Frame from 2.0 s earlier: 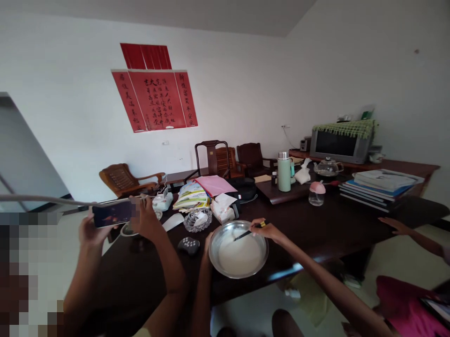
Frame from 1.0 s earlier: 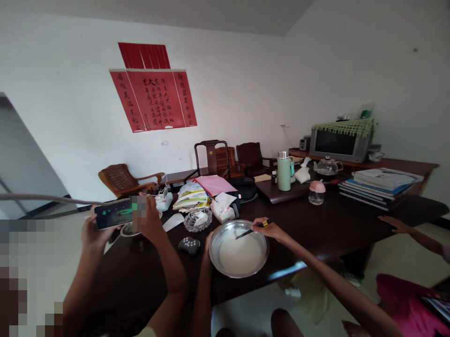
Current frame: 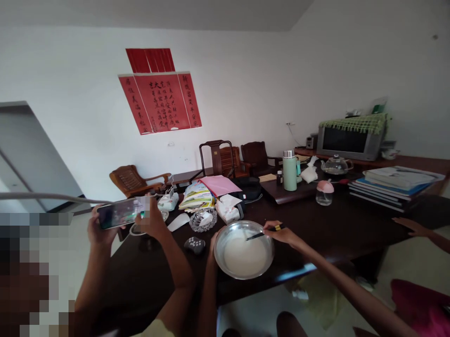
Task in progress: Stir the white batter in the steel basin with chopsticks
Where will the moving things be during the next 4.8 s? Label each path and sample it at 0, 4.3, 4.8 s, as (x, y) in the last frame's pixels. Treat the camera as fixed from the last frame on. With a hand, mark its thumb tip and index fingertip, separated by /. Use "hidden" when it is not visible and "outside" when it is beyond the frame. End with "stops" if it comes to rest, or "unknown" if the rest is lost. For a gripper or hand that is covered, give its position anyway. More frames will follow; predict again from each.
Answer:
black chopsticks with gold bands: (264, 232) (250, 239) (282, 250)
right hand: (262, 232)/(264, 235) (249, 240)/(251, 243) (276, 248)/(281, 253)

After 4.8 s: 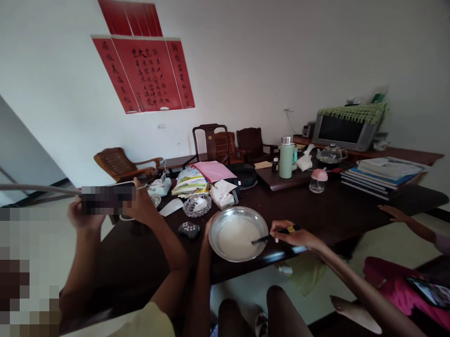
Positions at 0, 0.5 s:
black chopsticks with gold bands: (274, 235) (247, 221)
right hand: (269, 233)/(273, 238) (247, 219)/(250, 223)

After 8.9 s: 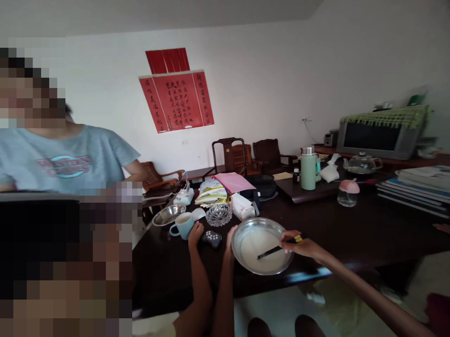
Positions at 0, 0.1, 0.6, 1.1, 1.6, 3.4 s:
black chopsticks with gold bands: (279, 247) (273, 245) (276, 230) (277, 226) (274, 225) (268, 227)
steel basin of white batter: (262, 246) (261, 246) (258, 256) (257, 260) (266, 259) (264, 253)
left hand: (198, 228)/(202, 232) (198, 227)/(202, 232) (193, 229)/(200, 231) (195, 230)/(205, 227) (195, 230)/(200, 230) (137, 197)/(134, 200)
right hand: (276, 244)/(282, 248) (271, 241)/(276, 243) (272, 224)/(275, 226) (274, 220)/(278, 223) (271, 223)/(277, 227) (269, 221)/(271, 224)

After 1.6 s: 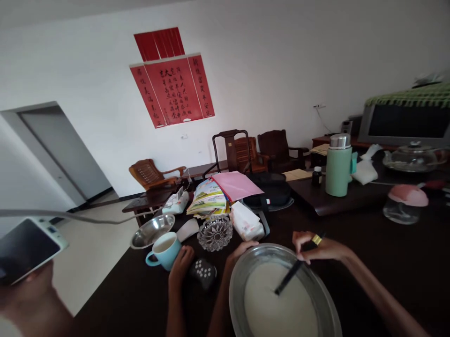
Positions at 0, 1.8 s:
black chopsticks with gold bands: (298, 264) (289, 266)
left hand: (185, 255)/(194, 252) (81, 227)/(79, 231)
right hand: (295, 261)/(303, 265) (290, 259)/(293, 260)

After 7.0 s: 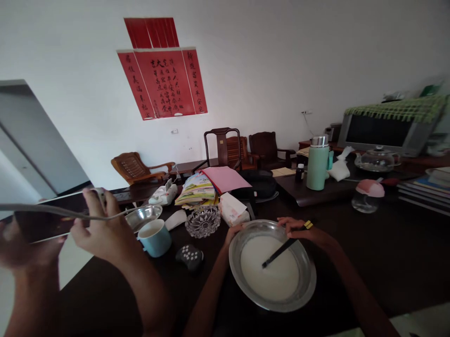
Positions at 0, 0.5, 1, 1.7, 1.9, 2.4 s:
black chopsticks with gold bands: (288, 244) (288, 240) (289, 232) (299, 241) (298, 232) (301, 243)
right hand: (287, 236)/(292, 240) (286, 232)/(290, 236) (287, 230)/(288, 231) (296, 235)/(299, 237) (295, 228)/(298, 231) (297, 237)/(301, 240)

